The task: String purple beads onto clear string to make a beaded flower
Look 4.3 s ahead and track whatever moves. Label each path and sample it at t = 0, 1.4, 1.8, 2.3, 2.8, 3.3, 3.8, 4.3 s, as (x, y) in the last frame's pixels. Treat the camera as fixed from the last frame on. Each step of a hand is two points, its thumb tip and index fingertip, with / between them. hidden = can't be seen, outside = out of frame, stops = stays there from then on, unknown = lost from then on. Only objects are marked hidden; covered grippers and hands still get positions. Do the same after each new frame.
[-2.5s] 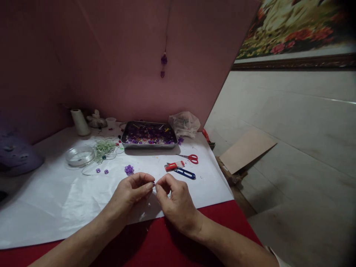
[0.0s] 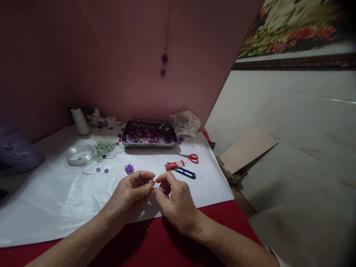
purple bead: (152, 182) (156, 183) (158, 183) (157, 188) (155, 194) (154, 201) (152, 198) (151, 199)
clear string: (155, 188) (154, 186) (153, 188) (154, 189) (154, 188) (159, 183) (158, 197) (155, 191)
left hand: (155, 184)/(153, 177) (152, 184)/(153, 189) (152, 183)/(153, 188) (152, 183)/(153, 188) (153, 184)/(154, 189) (161, 185)/(155, 193) (155, 182)/(153, 180) (157, 180)/(148, 192)
right hand: (158, 189)/(156, 185) (159, 185)/(154, 185) (160, 184)/(157, 183) (155, 187)/(152, 175) (153, 184)/(152, 188) (167, 170)/(166, 172) (163, 175)/(161, 179) (159, 187)/(156, 191)

